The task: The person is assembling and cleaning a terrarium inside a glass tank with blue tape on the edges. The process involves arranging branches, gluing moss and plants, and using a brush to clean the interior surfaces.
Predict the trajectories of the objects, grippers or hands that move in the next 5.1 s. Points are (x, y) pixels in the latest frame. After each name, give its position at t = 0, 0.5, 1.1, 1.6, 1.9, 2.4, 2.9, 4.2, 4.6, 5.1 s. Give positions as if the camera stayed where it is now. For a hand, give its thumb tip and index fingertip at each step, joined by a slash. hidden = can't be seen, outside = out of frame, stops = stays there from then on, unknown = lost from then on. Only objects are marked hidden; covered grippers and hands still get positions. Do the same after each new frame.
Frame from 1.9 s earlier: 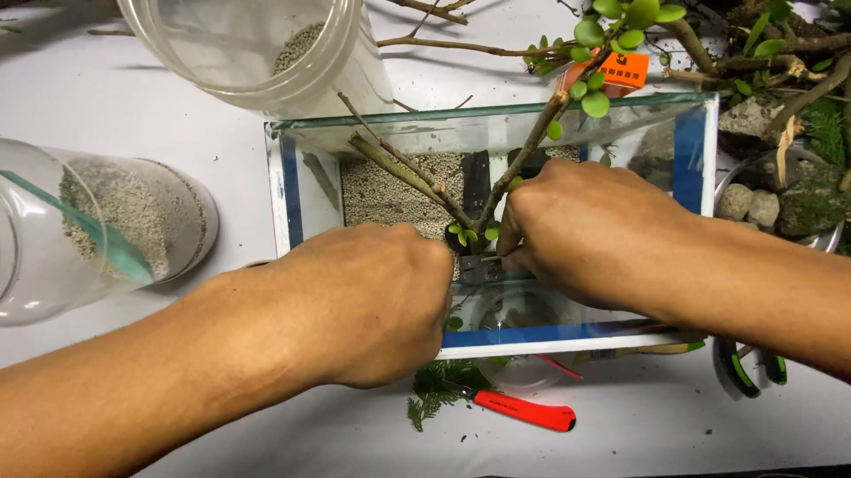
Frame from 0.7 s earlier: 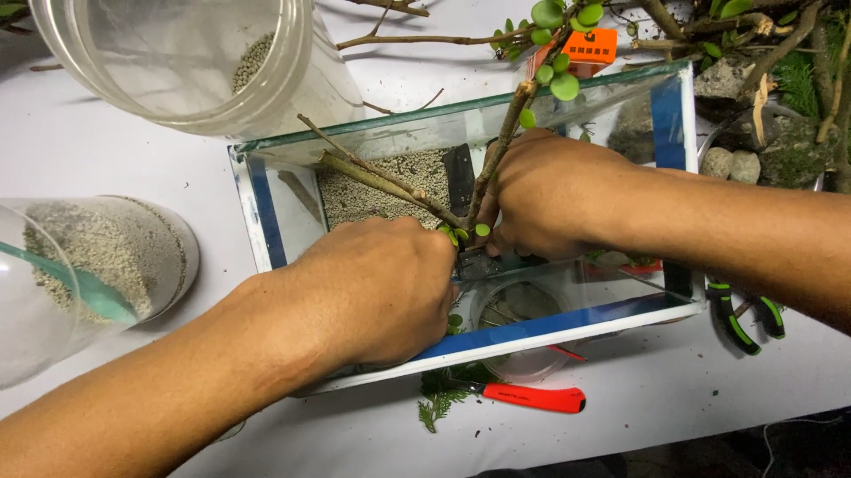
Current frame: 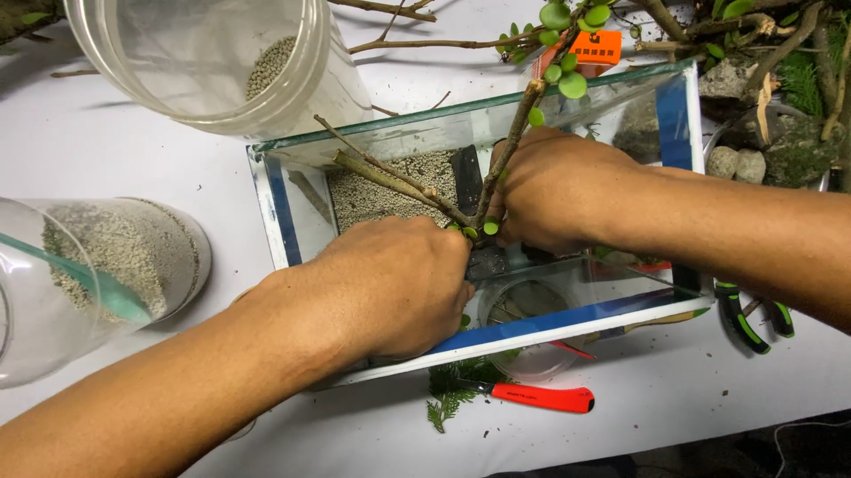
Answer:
forked branch with small green leaves: (476, 219) (475, 220) (476, 216) (485, 213) (490, 212) (492, 217) hidden (440, 434) (448, 419) (423, 358)
short thin twig: hidden hidden hidden hidden hidden (726, 338) outside (593, 389) (571, 377) (548, 376)
left hand: (467, 292)/(430, 287) (468, 289)/(430, 291) (469, 290)/(446, 286) (466, 291)/(435, 307) (404, 219)/(413, 222) (407, 232)/(372, 240) unknown
right hand: (507, 235)/(538, 229) (508, 235)/(531, 231) (515, 226)/(538, 229) (521, 235)/(511, 218) (561, 225)/(558, 234) (725, 347)/(699, 327) outside/(668, 467) (618, 407)/(630, 384) (583, 398)/(590, 385) (542, 381)/(544, 376)

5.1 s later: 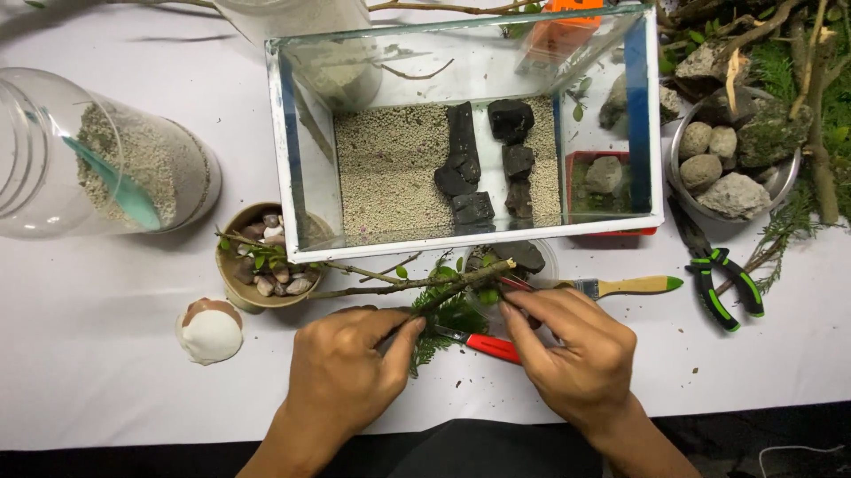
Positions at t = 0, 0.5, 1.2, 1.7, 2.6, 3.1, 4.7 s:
forked branch with small green leaves: (403, 284) (401, 289) (399, 296) (397, 295) (386, 292) stops
short thin twig: (512, 291) hidden hidden hidden hidden (470, 268) (470, 268)
left hand: (419, 324)/(412, 321) (418, 321)/(407, 325) (414, 330)/(395, 340) (433, 319)/(406, 334) (459, 300)/(443, 317) (459, 301)/(445, 319) (465, 314)/(450, 317)
right hand: (509, 304)/(511, 299) (508, 305)/(496, 295) (511, 286)/(479, 275) (505, 288)/(475, 270) (512, 292)/(479, 270) (773, 71)/(785, 45) outside

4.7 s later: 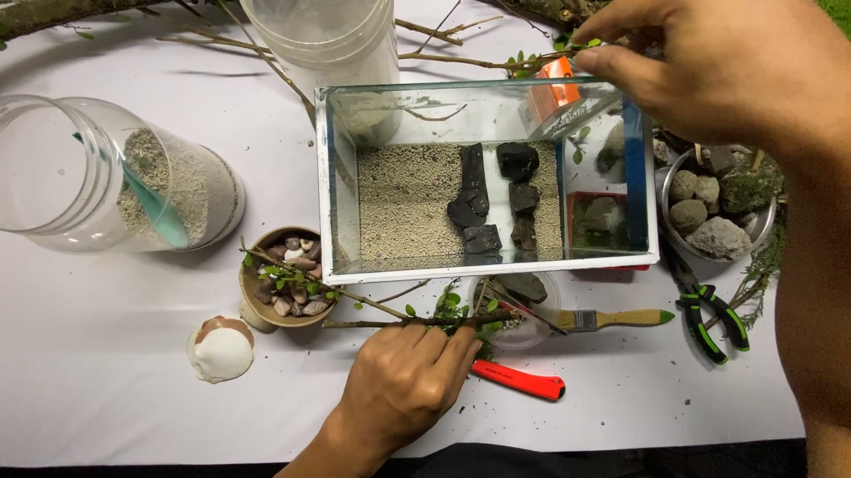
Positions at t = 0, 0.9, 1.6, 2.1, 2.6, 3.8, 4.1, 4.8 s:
orange and white glue box: (555, 88) (609, 42) (544, 409) (504, 395) (503, 391) (490, 399) (494, 403) (495, 414)
left hand: (479, 337)/(464, 339) (469, 370)/(458, 357) (529, 432)/(521, 371) (474, 398)/(485, 357) (474, 401)/(482, 362) (464, 417)/(473, 366) (461, 420)/(477, 370) (465, 431)/(479, 386)
right hand: (587, 52)/(584, 50) (640, 37)/(654, 41) (537, 422)/(537, 382) (523, 397)/(505, 365) (526, 397)/(513, 352) (544, 389)/(513, 385) (529, 385)/(510, 374) (531, 411)/(524, 396)

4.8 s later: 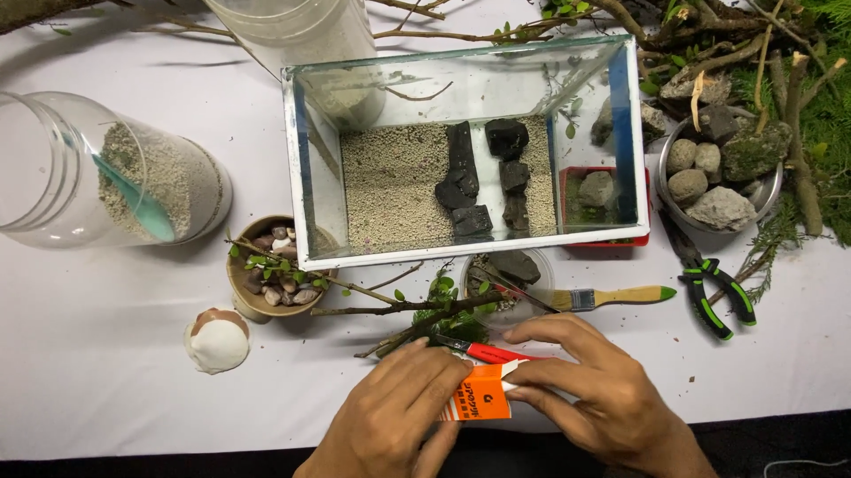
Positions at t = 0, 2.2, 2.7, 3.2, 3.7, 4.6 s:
orange and white glue box: (476, 394) (306, 346) stops
small white glue bottle: hidden (505, 408) (490, 425) (481, 391) (511, 372) (447, 391)
white and yellow glue cap: hidden (529, 420) (470, 425) (407, 407) (427, 349) hidden
left hand: (454, 413)/(466, 368) (460, 433)/(461, 435) (475, 433)/(478, 413) (409, 417)/(412, 394) (452, 368)/(444, 358) (466, 391)/(450, 380)
right hand: (519, 391)/(513, 376) (508, 430)/(505, 406) (483, 439)/(461, 406) (471, 404)/(468, 373) (491, 384)/(498, 347) (548, 372)/(547, 359)

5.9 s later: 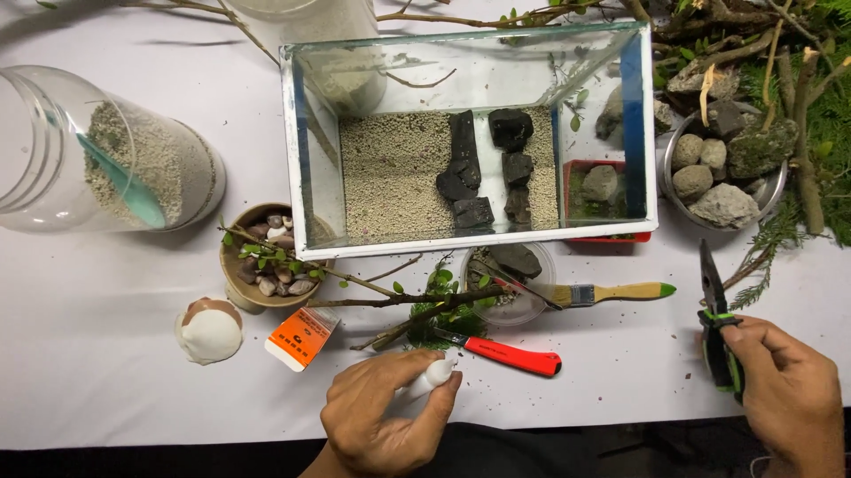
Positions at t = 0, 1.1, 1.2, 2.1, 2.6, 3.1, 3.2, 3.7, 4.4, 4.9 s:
small white glue bottle: (429, 377) (430, 378) (431, 377) (429, 371) (427, 376) (430, 371) (429, 370) (415, 358) stops
black and green pliers: (719, 323) (502, 392) (503, 393) (493, 390) (493, 391) (497, 393) (499, 392) (495, 393) (491, 398) (496, 400)
left hand: (454, 369)/(435, 361) (452, 357)/(430, 361) (455, 357)/(430, 362) (448, 353)/(428, 354) (459, 371)/(438, 361) (451, 383)/(451, 370) (447, 379)/(447, 371) (433, 369)/(434, 354) stops
right hand: (734, 332)/(723, 344) (491, 412)/(481, 382) (492, 409)/(507, 408) (488, 399)/(493, 403) (485, 399)/(495, 403) (489, 405)/(503, 412) (493, 404)/(501, 412) (482, 420)/(483, 432) (488, 422)/(476, 434) (493, 422)/(482, 434)

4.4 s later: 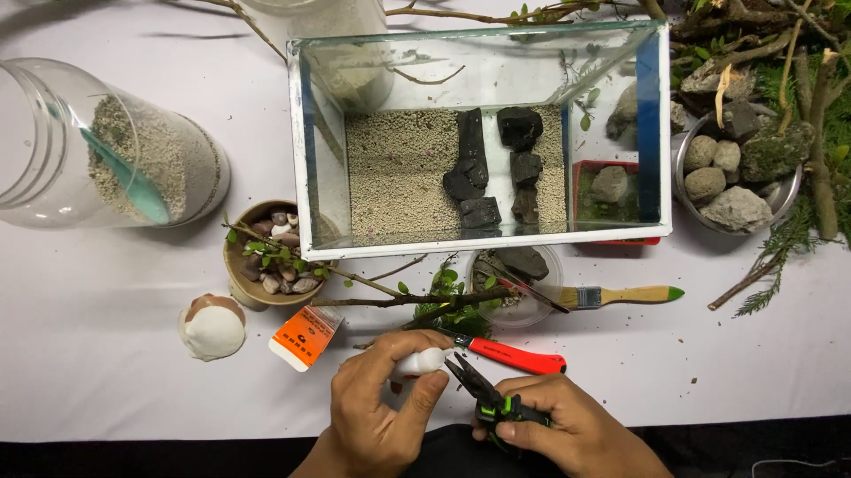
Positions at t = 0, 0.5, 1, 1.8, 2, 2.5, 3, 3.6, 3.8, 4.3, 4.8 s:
small white glue bottle: (420, 362) (419, 363) (414, 378) (412, 372) (420, 375) (442, 378) (446, 381) (452, 385) (450, 383) (448, 378) (461, 390)
black and green pliers: (496, 402) (501, 403) (527, 400) (543, 382) (554, 354) (565, 329) (558, 315) stops
left hand: (442, 371)/(437, 349) (440, 372)/(438, 351) (438, 388)/(431, 372) (432, 384)/(431, 366) (442, 386)/(435, 368) (467, 387)/(445, 359) (469, 388)/(449, 366) (476, 391)/(455, 372) (474, 387)/(453, 371) (473, 381)/(450, 365) (481, 398)/(464, 377)
right hand: (492, 426)/(480, 437) (497, 426)/(486, 438) (519, 419)/(519, 431) (543, 397)/(551, 411) (557, 371)/(572, 363) (550, 354)/(569, 335) (608, 324)/(624, 308) (482, 299)/(481, 289) (470, 307)/(471, 287) (475, 313)/(482, 292) (506, 355)/(516, 346)

